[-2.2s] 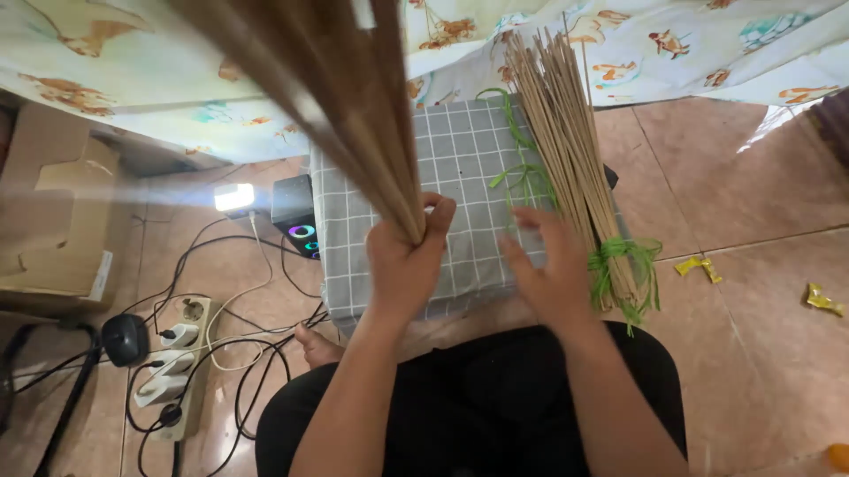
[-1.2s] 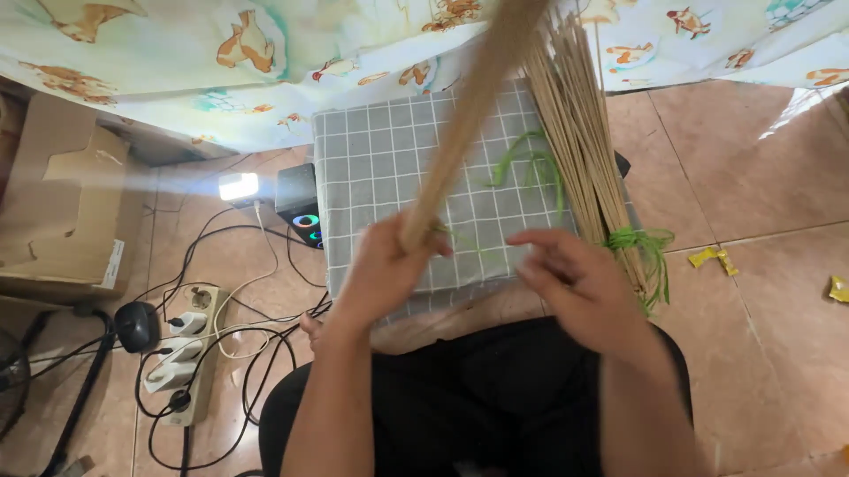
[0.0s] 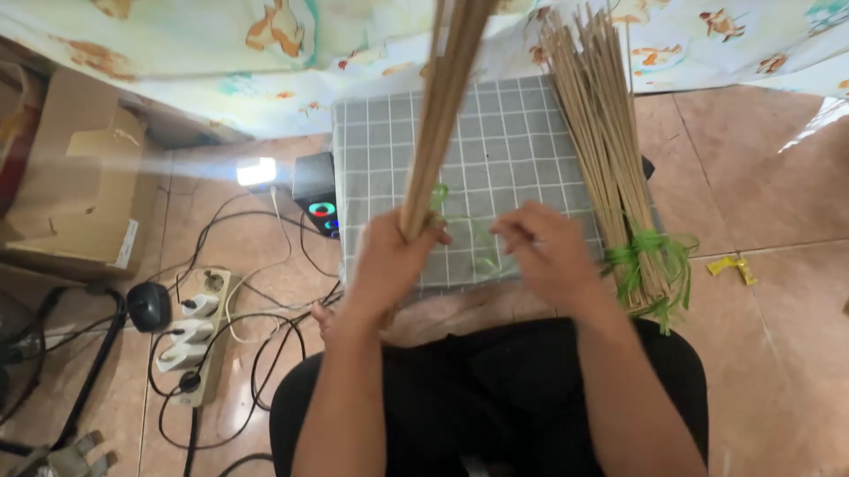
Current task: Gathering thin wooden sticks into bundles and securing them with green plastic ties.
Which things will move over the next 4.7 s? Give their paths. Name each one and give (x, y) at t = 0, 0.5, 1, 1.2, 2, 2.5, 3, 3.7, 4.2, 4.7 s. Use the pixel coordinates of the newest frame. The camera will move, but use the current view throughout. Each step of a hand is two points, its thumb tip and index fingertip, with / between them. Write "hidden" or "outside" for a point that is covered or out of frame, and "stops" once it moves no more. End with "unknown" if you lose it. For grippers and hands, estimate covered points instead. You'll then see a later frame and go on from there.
bundle of thin wooden sticks: (438, 126) (433, 131) (439, 125) (325, 118) (336, 136) (289, 135) (378, 133) (350, 147) (312, 211) (217, 377)
green plastic tie: (475, 238) (479, 229) (470, 231) (492, 188) (453, 192) (462, 215) (482, 219) (472, 203) (468, 217) (529, 240)
left hand: (442, 228)/(444, 231) (439, 237)/(442, 245) (451, 220)/(452, 232) (417, 194)/(422, 183) (439, 196)/(459, 227) (415, 190)/(421, 212) (456, 200)/(454, 207) (467, 216)/(472, 262) (471, 281)/(479, 249) (453, 350)/(434, 336)
right hand: (499, 229)/(492, 229) (530, 234)/(515, 227) (505, 250)/(489, 236) (564, 210)/(561, 190) (467, 306)/(463, 299) (488, 248)/(474, 243) (531, 223)/(524, 209) (460, 303)/(457, 286) (487, 318)/(503, 310) (573, 276)/(568, 237)

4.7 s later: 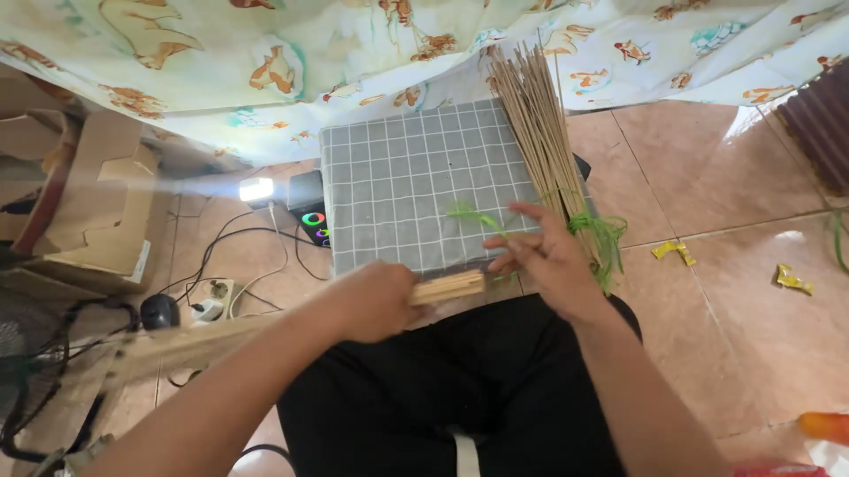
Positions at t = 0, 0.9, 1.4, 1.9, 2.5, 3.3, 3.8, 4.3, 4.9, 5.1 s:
bundle of thin wooden sticks: (219, 339) (212, 267) (241, 339) (319, 384) (308, 367) (334, 410) (344, 380) (207, 241) (202, 310) (248, 303)
green plastic tie: (478, 220) (479, 247) (476, 304) (456, 367) (401, 364) (477, 378) (426, 258) (480, 325) (465, 303) (502, 352)
left hand: (419, 312)/(405, 307) (419, 282)/(410, 292) (409, 317)/(401, 315) (394, 324)/(425, 318) (365, 290)/(379, 298) (449, 336)/(441, 338) (440, 333)/(429, 345) (421, 287)/(419, 288) (410, 283)/(406, 290) (448, 312)/(440, 322)
right hand: (514, 244)/(509, 214) (532, 324)/(513, 301) (509, 388)/(505, 379) (491, 409)/(477, 397) (467, 401)/(484, 319) (463, 276)/(458, 291) (465, 325)/(453, 314) (507, 370)/(495, 348) (489, 382)/(481, 370) (515, 286)/(503, 278)

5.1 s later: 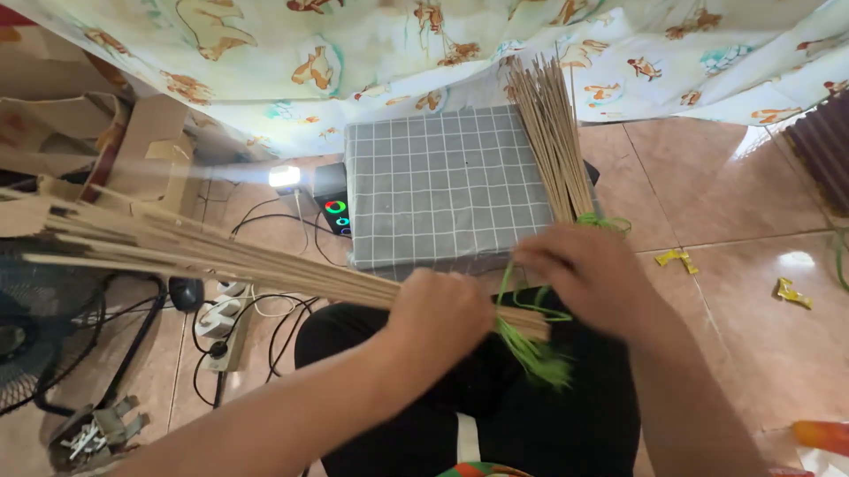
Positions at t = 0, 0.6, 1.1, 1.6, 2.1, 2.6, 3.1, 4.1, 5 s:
bundle of thin wooden sticks: (285, 270) (348, 304) (333, 316) (304, 304) (272, 301) (275, 313) (512, 277) (459, 319) (462, 329)
green plastic tie: (515, 334) (529, 355) (526, 340) (496, 304) (485, 319) (487, 314) (493, 294) (481, 246) (484, 237)
left hand: (465, 295)/(457, 304) (492, 327)/(484, 330) (485, 328)/(474, 330) (465, 296)/(456, 302) (449, 309)/(443, 314) (453, 301)/(447, 308) (500, 307)/(490, 291) (471, 213)/(492, 229) (445, 230)/(468, 256)
right hand: (530, 273)/(519, 266) (522, 327)/(505, 318) (515, 354)/(490, 345) (507, 389)/(510, 389) (528, 404)/(511, 390) (524, 398)/(522, 384) (524, 356)/(517, 355) (495, 235)/(489, 255) (491, 250)/(485, 226)

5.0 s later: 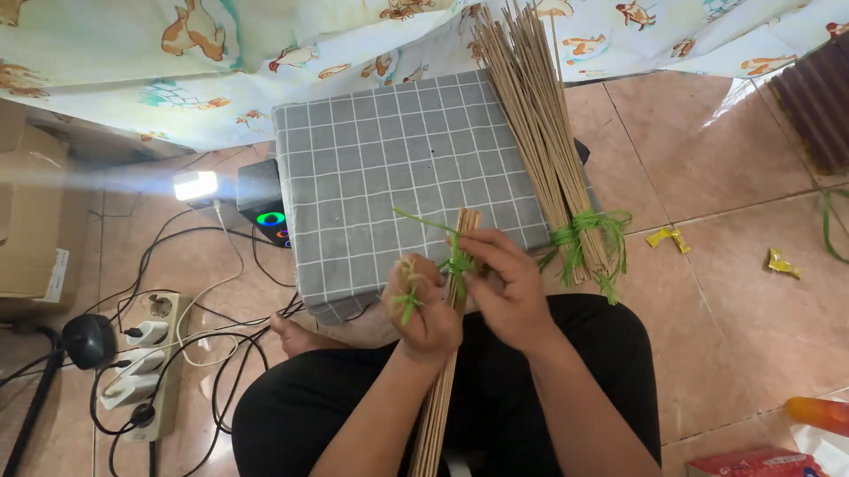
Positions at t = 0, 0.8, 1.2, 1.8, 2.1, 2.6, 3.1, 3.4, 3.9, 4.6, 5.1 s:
bundle of thin wooden sticks: (439, 391) (432, 404) (444, 352) (437, 357) (445, 354) (447, 350) (436, 348) (438, 343) (434, 341) (424, 340) (426, 352)
green plastic tie: (456, 262) (448, 285) (481, 273) (481, 272) (471, 268) (469, 256) (461, 251) (460, 258) (461, 243) (436, 259) (438, 264)
left hand: (406, 267)/(439, 293) (470, 301)/(477, 302) (413, 265)/(417, 205) (447, 235)/(452, 269) (461, 263)/(468, 270) (467, 260)/(470, 245) (447, 264)/(458, 256) (448, 264)/(458, 268) (446, 265)/(453, 268) (420, 243)/(423, 236) (407, 238)/(416, 218)
right hand: (466, 272)/(456, 243) (443, 270)/(428, 246) (443, 265)/(442, 253) (443, 272)/(444, 271) (468, 245)/(462, 245) (473, 230)/(473, 253) (472, 256)/(519, 184) (478, 253)/(522, 213) (458, 263)/(451, 257) (483, 262)/(488, 287) (450, 294)/(433, 273)

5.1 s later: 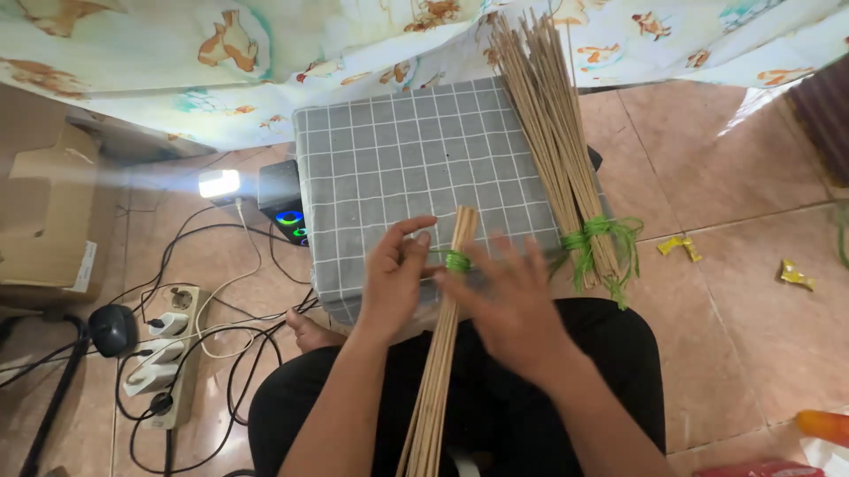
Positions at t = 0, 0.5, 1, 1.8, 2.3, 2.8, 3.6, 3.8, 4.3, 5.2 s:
bundle of thin wooden sticks: (440, 347) (701, 130) (529, 160) (528, 140) (519, 145) stops
green plastic tie: (455, 261) (524, 287) (597, 315) (566, 267) (548, 239) stops
left hand: (424, 236)/(433, 218) (410, 290)/(400, 291) (431, 316)/(420, 282) (447, 316)/(428, 286) (439, 314)/(439, 284) (438, 313)/(434, 284) (423, 304)/(421, 292) (416, 314)/(415, 291) (419, 308)/(418, 293) (431, 309)/(429, 301)
right hand: (465, 292)/(450, 271) (682, 283)/(702, 267) (573, 295)/(570, 240) (549, 226)/(532, 201) (530, 239)/(521, 228) (559, 228)/(552, 214) (512, 265)/(513, 265) (470, 298)/(473, 295) (452, 292)/(452, 297) (624, 239)/(611, 224)

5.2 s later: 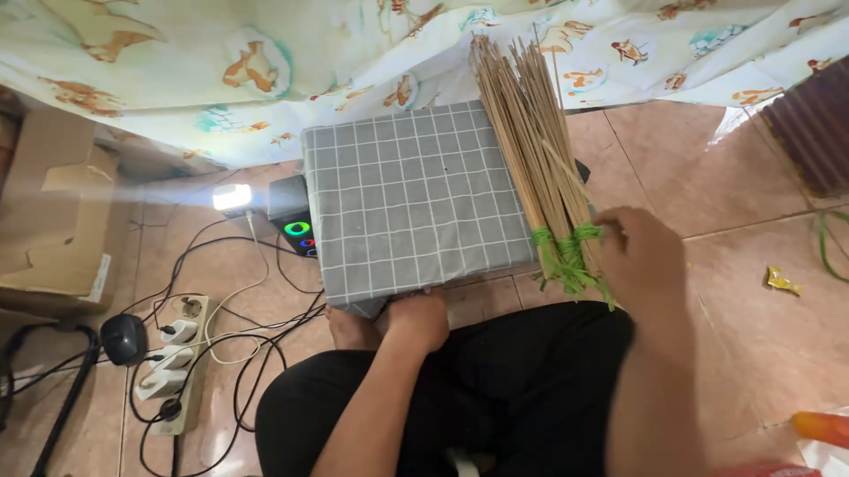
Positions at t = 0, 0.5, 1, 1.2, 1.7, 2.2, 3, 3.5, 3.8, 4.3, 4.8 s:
single short wooden stick: (568, 175) (533, 151) (509, 182) (493, 174) (471, 160) (489, 180) stops
tied bundle of wooden sticks: (564, 156) (564, 156) (564, 156) (564, 156) (564, 156) (564, 156) (564, 156) (564, 156) (564, 156) (567, 159) (625, 166)
left hand: (433, 315)/(430, 308) (434, 318)/(432, 293) (437, 320)/(436, 287) (436, 319)/(435, 286) (458, 313)/(437, 326) (437, 297)/(450, 256) (484, 322)/(483, 275) (436, 324)/(435, 263) (378, 312)/(440, 258) (446, 289)/(442, 253) (458, 285)/(458, 265)
right hand: (610, 237)/(597, 224) (521, 234)/(515, 198) (513, 237)/(495, 215) (506, 224)/(496, 207) (489, 215)/(484, 200) (443, 337)/(426, 273) (442, 283)/(416, 252) (444, 394)/(416, 298) (419, 342)/(419, 276) (570, 214)/(602, 180) (653, 250)/(657, 208)

